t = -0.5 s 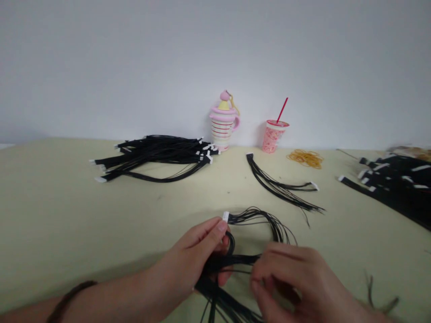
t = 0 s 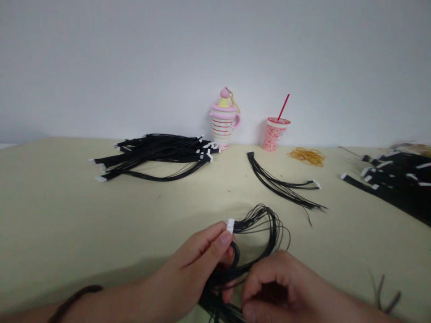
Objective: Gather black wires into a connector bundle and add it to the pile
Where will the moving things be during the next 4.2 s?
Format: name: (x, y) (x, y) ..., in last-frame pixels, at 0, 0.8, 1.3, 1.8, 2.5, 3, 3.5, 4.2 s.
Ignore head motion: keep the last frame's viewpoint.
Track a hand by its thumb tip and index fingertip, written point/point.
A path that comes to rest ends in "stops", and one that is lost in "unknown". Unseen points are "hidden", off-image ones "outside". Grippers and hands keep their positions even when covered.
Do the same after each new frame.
left hand: (236, 233)/(232, 260) (236, 232)/(232, 257) (231, 228)/(230, 251) (233, 226)/(231, 253) (232, 234)/(233, 259) (232, 228)/(234, 250) (232, 225)/(230, 253) (231, 222)/(230, 253)
right hand: (245, 312)/(252, 318) (262, 303)/(260, 307) (262, 304)/outside outside (234, 312)/outside (237, 310)/(238, 307) (259, 287)/(259, 293) (312, 179)/(311, 188)

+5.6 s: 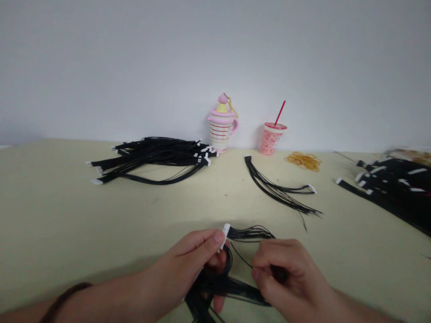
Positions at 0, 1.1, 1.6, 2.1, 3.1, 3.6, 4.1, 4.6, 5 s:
black wire bundle with white connectors: (232, 287) (235, 301) (236, 307) (236, 290) (233, 282) (235, 275) (234, 277) (236, 276) (239, 284)
left hand: (229, 232)/(222, 268) (234, 244)/(231, 272) (239, 253)/(232, 281) (235, 242)/(233, 266) (230, 233)/(228, 266) (230, 237)/(226, 264) (232, 235)/(228, 263) (229, 231)/(226, 266) (230, 234)/(226, 267)
right hand: (262, 271)/(276, 291) (253, 266)/(250, 286) (248, 272)/(248, 290) (257, 249)/(252, 246) (255, 288)/(255, 286) unknown

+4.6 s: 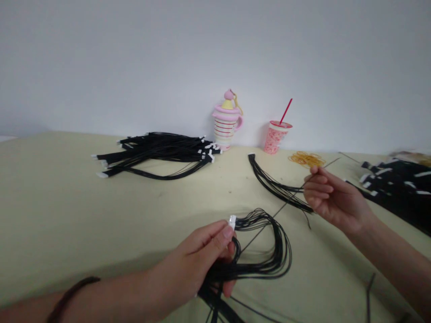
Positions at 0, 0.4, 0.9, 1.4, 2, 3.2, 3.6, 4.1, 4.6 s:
black wire bundle with white connectors: (241, 270) (244, 277) (244, 287) (245, 291) (247, 296) (239, 264) (238, 266) (242, 265) (245, 280)
left hand: (235, 226)/(231, 260) (235, 229)/(231, 261) (239, 234)/(234, 264) (246, 240)/(238, 266) (248, 245)/(239, 269) (232, 219)/(230, 250) (234, 221)/(231, 256) (232, 217)/(230, 252) (236, 226)/(232, 263)
right hand: (320, 171)/(318, 170) (281, 205)/(283, 213) (255, 254)/(258, 271) (254, 256)/(256, 275) (248, 261)/(250, 277) (247, 299)/outside (283, 289)/(278, 286) (352, 156)/(353, 152) (269, 239)/(274, 255)

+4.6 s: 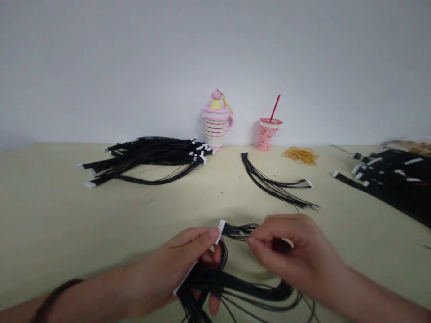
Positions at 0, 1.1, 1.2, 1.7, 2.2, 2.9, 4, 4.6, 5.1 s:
black wire bundle with white connectors: (232, 283) (234, 294) (234, 295) (232, 302) (232, 301) (232, 299) (232, 276) (224, 268) (225, 272)
left hand: (224, 228)/(220, 266) (231, 239)/(224, 270) (231, 242)/(223, 272) (230, 242)/(222, 275) (229, 243)/(220, 274) (230, 236)/(219, 270) (224, 230)/(221, 270) (219, 228)/(220, 263) (221, 231)/(218, 265)
right hand: (258, 238)/(263, 255) (237, 254)/(242, 268) (237, 253)/(243, 268) (238, 262)/(239, 275) (238, 258)/(240, 272) (235, 255)/(232, 262) (262, 218)/(261, 201) (222, 301)/outside (226, 315)/(217, 314)

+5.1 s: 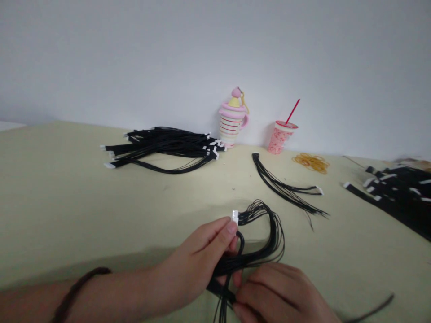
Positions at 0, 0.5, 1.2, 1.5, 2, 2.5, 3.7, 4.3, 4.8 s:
black wire bundle with white connectors: (242, 261) (243, 259) (249, 264) (252, 271) (239, 274) (233, 279) (245, 266) (241, 262) (241, 254)
left hand: (238, 223)/(234, 254) (240, 222)/(235, 253) (237, 217)/(234, 247) (245, 218)/(235, 250) (263, 227)/(240, 259) (251, 233)/(234, 266) (241, 224)/(239, 244) (234, 212)/(242, 239) (230, 208)/(238, 232)
right hand: (246, 299)/(233, 298) (255, 302)/(249, 311) (369, 149)/(337, 164) (296, 206)/(293, 211) (254, 255)/(263, 272) (257, 257)/(258, 276) (266, 222)/(262, 221) (267, 244)/(266, 215) unknown

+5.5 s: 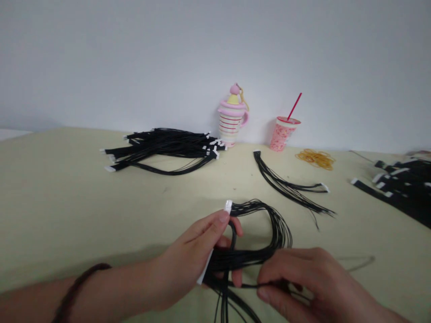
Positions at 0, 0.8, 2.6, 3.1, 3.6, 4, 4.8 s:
black wire bundle with white connectors: (240, 258) (240, 262) (244, 274) (244, 274) (244, 267) (249, 258) (252, 252)
left hand: (230, 211)/(240, 238) (234, 215)/(241, 240) (237, 227)/(242, 259) (239, 229)/(243, 261) (235, 228)/(241, 256) (240, 239)/(246, 259) (240, 237)/(244, 259)
right hand: (266, 291)/(256, 300) (241, 306)/(237, 301) outside outside unknown

